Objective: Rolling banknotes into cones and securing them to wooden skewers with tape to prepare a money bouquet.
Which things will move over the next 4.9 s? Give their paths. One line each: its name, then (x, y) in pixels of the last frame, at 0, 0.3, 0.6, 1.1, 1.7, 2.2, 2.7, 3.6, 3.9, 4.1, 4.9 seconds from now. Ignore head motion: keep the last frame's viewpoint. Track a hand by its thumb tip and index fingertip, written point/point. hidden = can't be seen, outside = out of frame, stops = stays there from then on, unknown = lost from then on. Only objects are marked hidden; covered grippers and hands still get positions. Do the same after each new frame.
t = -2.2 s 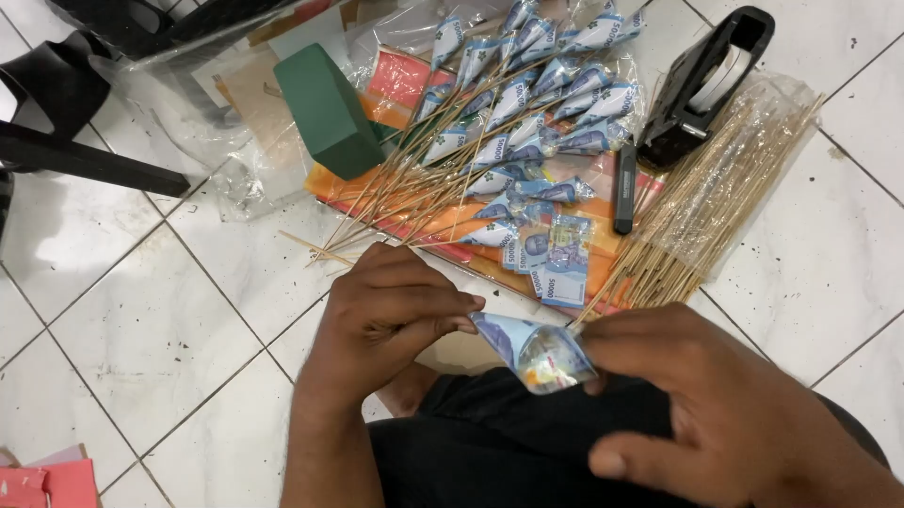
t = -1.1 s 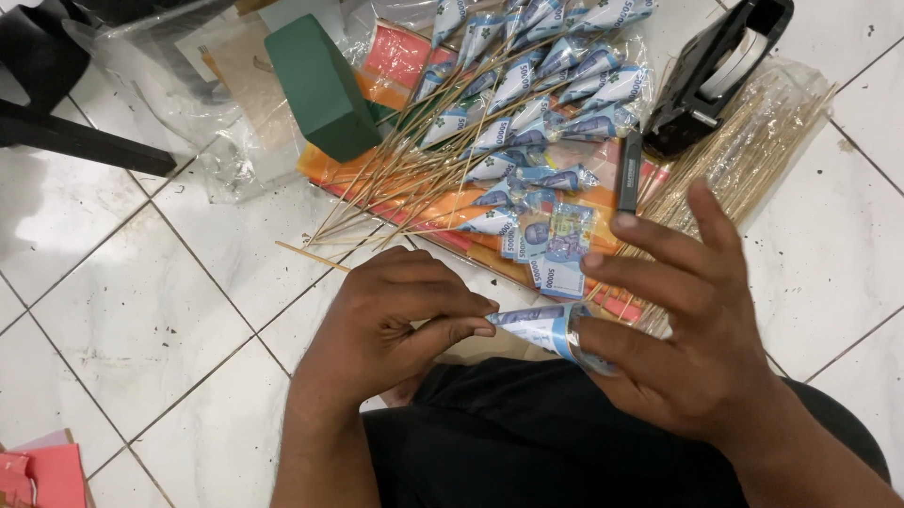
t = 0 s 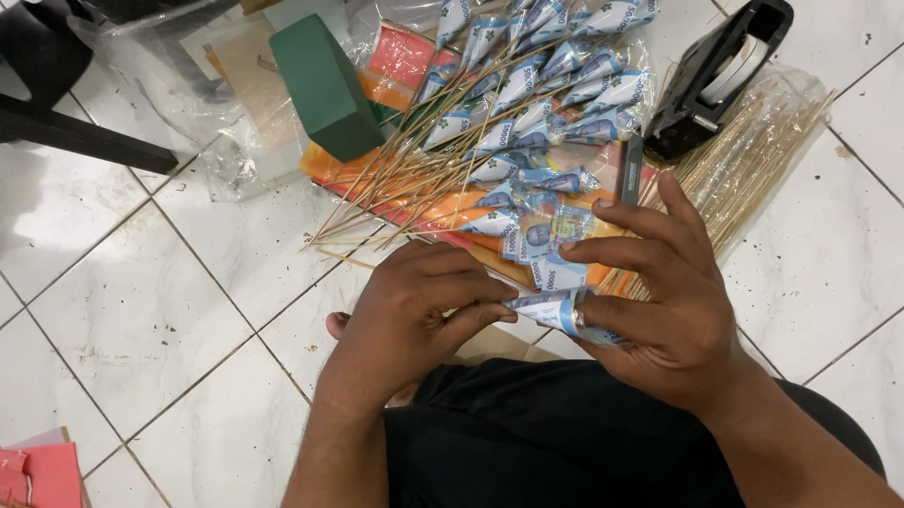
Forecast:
blue banknote cone on a wooden skewer: (559, 312) (565, 312) (567, 310) (561, 296) (577, 281) (575, 309) (563, 300) (513, 261) (512, 265) (479, 250) (349, 196)
left hand: (513, 310)/(514, 302) (530, 325)/(532, 301) (533, 318)/(544, 286) (534, 319)/(540, 280) (564, 313)/(592, 314) (557, 326)/(553, 319) (518, 305)/(535, 298) (528, 294)/(518, 276) (542, 298)/(459, 206) (508, 273)/(442, 215) (414, 221)/(387, 202)
right hand: (557, 325)/(578, 313) (555, 333)/(579, 324) (550, 329)/(583, 327) (577, 303)/(587, 303) (613, 318)/(592, 298) (573, 344)/(599, 317) (578, 337)/(573, 323) (552, 295)/(544, 277) (542, 292)/(541, 283) (532, 292)/(519, 277) (527, 302)/(518, 299)

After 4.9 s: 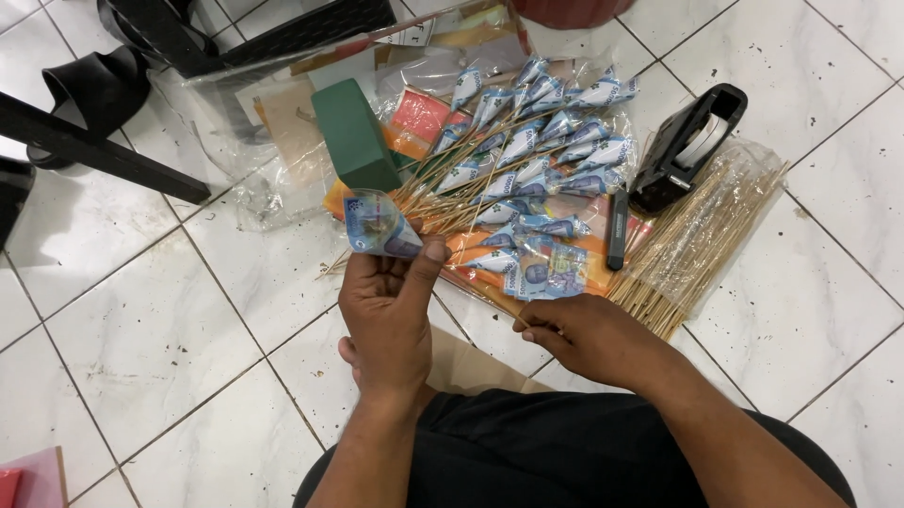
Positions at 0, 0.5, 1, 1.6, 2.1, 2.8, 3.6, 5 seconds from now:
blue banknote cone on a wooden skewer: (380, 227) (376, 200) (328, 193) (441, 168) (433, 241) (494, 271) (424, 196) hidden
left hand: (439, 247)/(416, 231) (422, 234)/(399, 225) (372, 221)/(355, 220) (466, 246)/(456, 226) (473, 263)/(438, 235) (502, 304)/(495, 284) (412, 241)/(336, 184) (488, 329)/(477, 297)
right hand: (528, 329)/(519, 327) (515, 339)/(503, 303) (505, 357)/(506, 355) (483, 364)/(488, 356) (496, 365)/(486, 324) (520, 299)/(504, 265) (485, 336)/(483, 342) (491, 204)/(476, 191)

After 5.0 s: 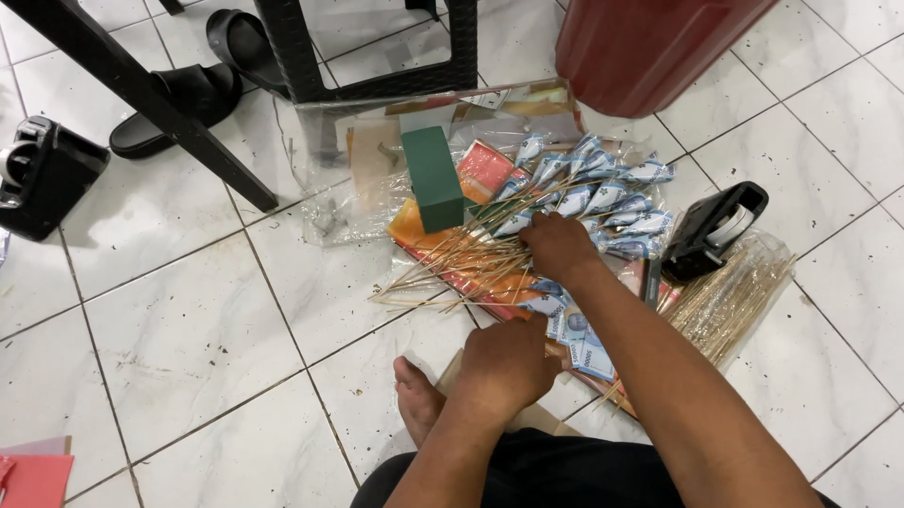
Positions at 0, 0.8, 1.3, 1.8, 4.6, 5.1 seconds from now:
green floral foam block: (432, 178) (432, 178) (432, 178) (423, 162) (425, 184) (425, 184)
left hand: (556, 364)/(540, 334) (562, 365)/(547, 328) (576, 371)/(553, 342) (578, 401)/(551, 377) (633, 461)/(600, 441) (578, 393)/(550, 361)
right hand: (540, 254)/(526, 241) (508, 265)/(492, 258) (486, 175)/(498, 183) (411, 206)/(454, 162) unknown

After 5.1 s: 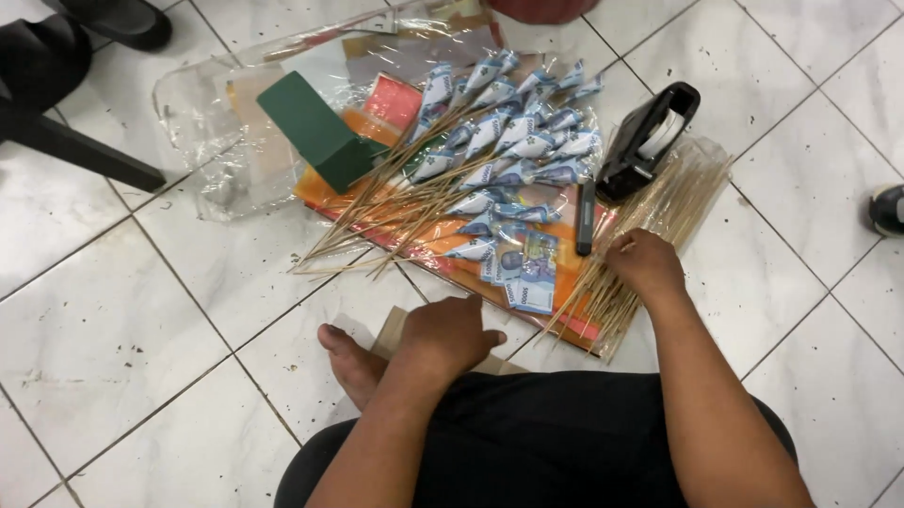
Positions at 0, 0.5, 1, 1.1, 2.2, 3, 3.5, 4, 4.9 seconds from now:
blue 50,000 rupiah banknote: (525, 258) (521, 249) (514, 257) (506, 267) (504, 287) (517, 274) (534, 276) (529, 289) (510, 285)
left hand: (499, 337)/(473, 310) (488, 305)/(460, 291) (492, 245)/(480, 238) (492, 253)/(483, 246) (490, 255)/(499, 240) (503, 248)/(507, 236) (516, 262)/(517, 245) (526, 277)/(525, 265) (508, 281)/(514, 260)
right hand: (608, 256)/(613, 255) (529, 267)/(551, 254) (534, 280)/(537, 249) (540, 277)/(540, 234) (545, 261)/(533, 274) (540, 264)/(543, 266) (558, 262)/(537, 250) (555, 274)/(546, 260) (525, 275)/(531, 266)

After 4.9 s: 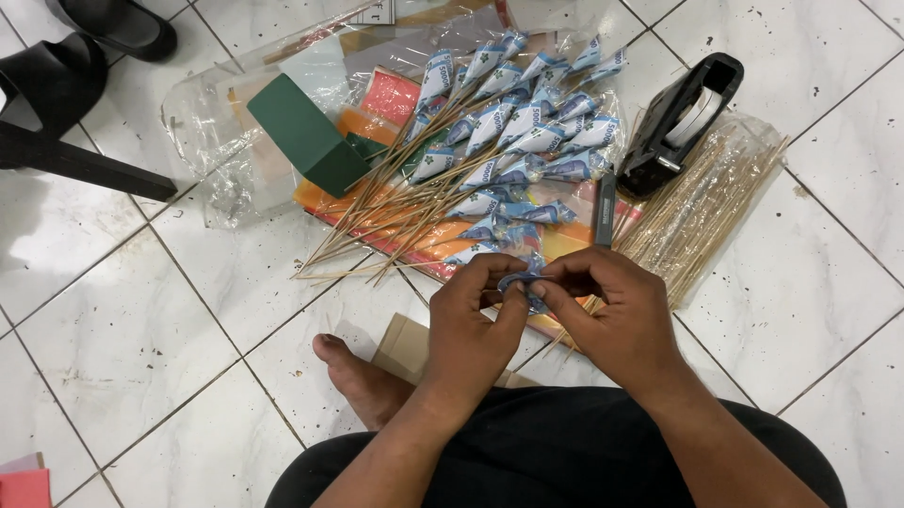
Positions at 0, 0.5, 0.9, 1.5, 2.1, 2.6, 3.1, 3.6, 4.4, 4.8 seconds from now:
blue 50,000 rupiah banknote: (524, 288) (528, 289) (528, 291) (531, 282) (540, 291) (548, 309) (541, 304) (541, 329) (556, 312) (563, 308)
left hand: (515, 288)/(524, 264) (520, 289)/(512, 259) (521, 290)/(509, 255) (505, 272)/(490, 246) (526, 284)/(507, 254) (528, 297)/(512, 273) (529, 298)/(526, 273) (532, 312)/(537, 304) (541, 325)/(536, 326) (547, 326)/(550, 325)
right hand: (537, 282)/(543, 271) (548, 278)/(546, 267) (541, 280)/(546, 251) (557, 303)/(561, 275) (579, 297)/(578, 278) (586, 314)/(593, 291) (581, 311)/(581, 285) (566, 325)/(553, 306) (681, 158)/(679, 158) (673, 157)/(679, 155)

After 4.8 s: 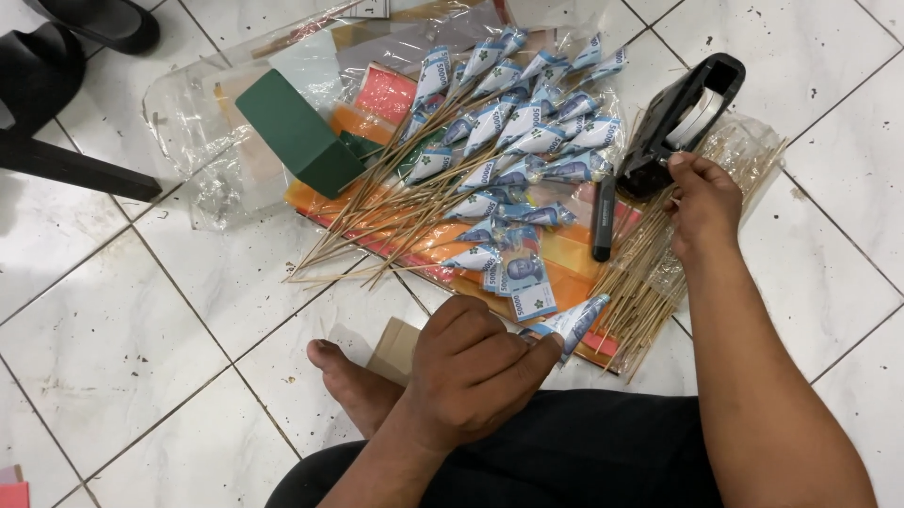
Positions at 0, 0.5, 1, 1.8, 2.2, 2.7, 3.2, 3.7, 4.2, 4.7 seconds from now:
blue 50,000 rupiah banknote: (571, 323) (561, 313) (550, 308) (555, 322) (550, 315) (552, 308) (558, 276) (555, 325) (566, 341) (541, 302)
left hand: (554, 342)/(557, 341) (545, 328)/(543, 337) (537, 328)/(535, 336) (553, 334)/(551, 352) (549, 329)/(545, 344) (538, 323)/(531, 328) (531, 317)/(503, 254) (551, 355)/(549, 350) (563, 377)/(558, 358) (532, 332)/(517, 282)
right hand: (671, 161)/(677, 159) (651, 189)/(651, 190) (622, 226)/(612, 223) (575, 325)/(581, 292) (569, 326)/(583, 294) (561, 330)/(587, 251) (574, 307)/(588, 265) (557, 363)/(560, 331) (576, 373)/(578, 339) (561, 333)/(567, 261)

